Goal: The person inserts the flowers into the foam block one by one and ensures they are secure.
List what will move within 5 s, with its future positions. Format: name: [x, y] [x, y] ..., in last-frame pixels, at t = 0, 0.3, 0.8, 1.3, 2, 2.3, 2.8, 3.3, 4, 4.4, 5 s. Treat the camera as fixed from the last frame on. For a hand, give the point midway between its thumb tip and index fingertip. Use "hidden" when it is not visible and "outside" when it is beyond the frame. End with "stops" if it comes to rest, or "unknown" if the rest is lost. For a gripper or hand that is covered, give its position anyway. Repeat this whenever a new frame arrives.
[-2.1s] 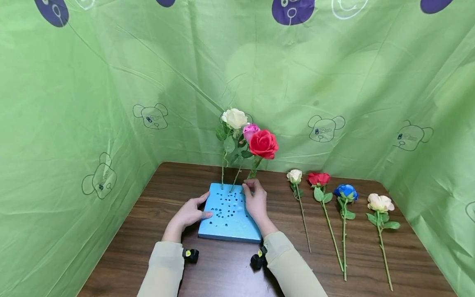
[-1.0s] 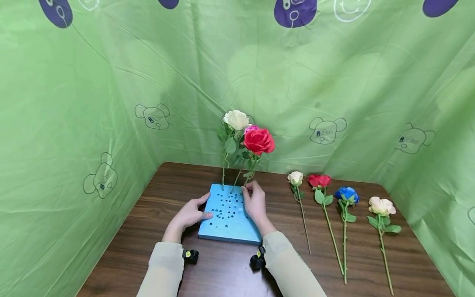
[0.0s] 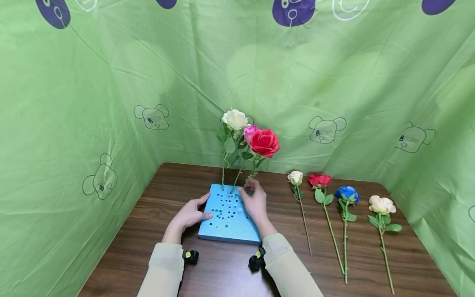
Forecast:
small cream rose with thin stem: [301, 200] [301, 200] [301, 200] [301, 200] [301, 200] [301, 200] [301, 200] [300, 197] [301, 197] [301, 196] [302, 172]
right hand: [242, 185] [242, 186] [243, 184] [254, 183] [288, 203] [303, 215] [307, 219] [305, 222] [306, 222] [306, 219] [293, 199]

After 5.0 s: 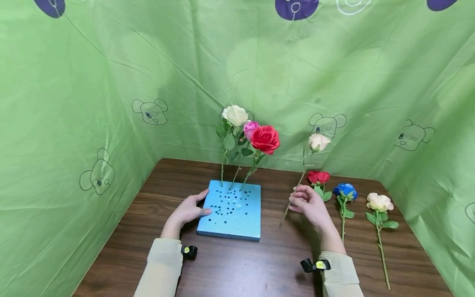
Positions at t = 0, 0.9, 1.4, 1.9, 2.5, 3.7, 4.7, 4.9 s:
small cream rose with thin stem: [304, 170] [289, 158] [281, 163] [278, 162] [272, 162] [265, 163] stops
right hand: [292, 196] [270, 181] [263, 181] [261, 180] [257, 182] [253, 188] stops

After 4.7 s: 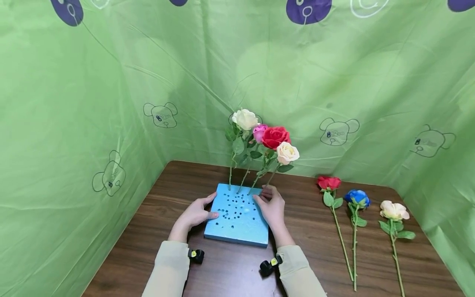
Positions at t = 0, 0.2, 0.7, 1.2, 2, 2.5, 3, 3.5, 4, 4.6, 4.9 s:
right hand: [258, 192] [258, 193] [258, 194] [262, 193] [314, 211] [338, 221] [342, 227] [339, 229] [333, 235] [326, 234] [325, 233]

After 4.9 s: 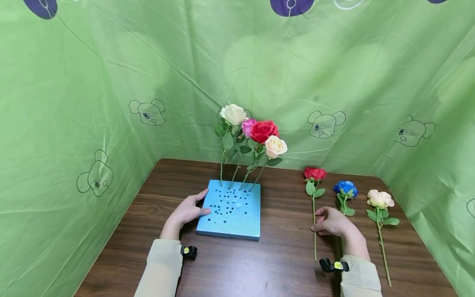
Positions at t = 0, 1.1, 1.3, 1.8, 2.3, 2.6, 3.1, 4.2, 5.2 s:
red rose with thick stem: [313, 203] [313, 199] [311, 199] [310, 197] [310, 194] [311, 190] [314, 181] [305, 149] [250, 166]
right hand: [315, 224] [316, 220] [314, 219] [314, 221] [312, 219] [312, 216] [313, 211] [285, 196] [229, 186]

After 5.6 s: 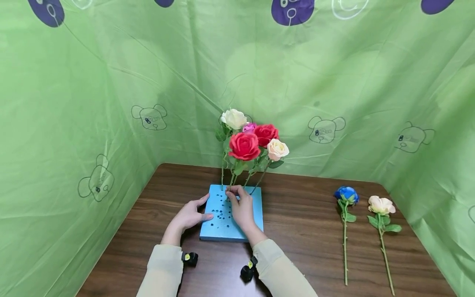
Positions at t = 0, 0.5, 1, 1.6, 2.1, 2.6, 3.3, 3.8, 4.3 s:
red rose with thick stem: [238, 167] [241, 160] stops

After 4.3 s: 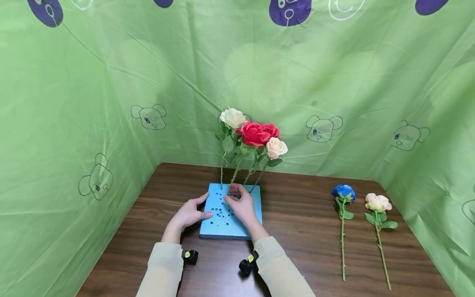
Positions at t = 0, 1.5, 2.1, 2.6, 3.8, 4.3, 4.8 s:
blue rose: [342, 218] [342, 218] [342, 218] [342, 218] [344, 217] [343, 213] [350, 193]
right hand: [226, 192] [252, 202] [284, 204] [329, 209] [343, 235] [341, 231] [344, 213]

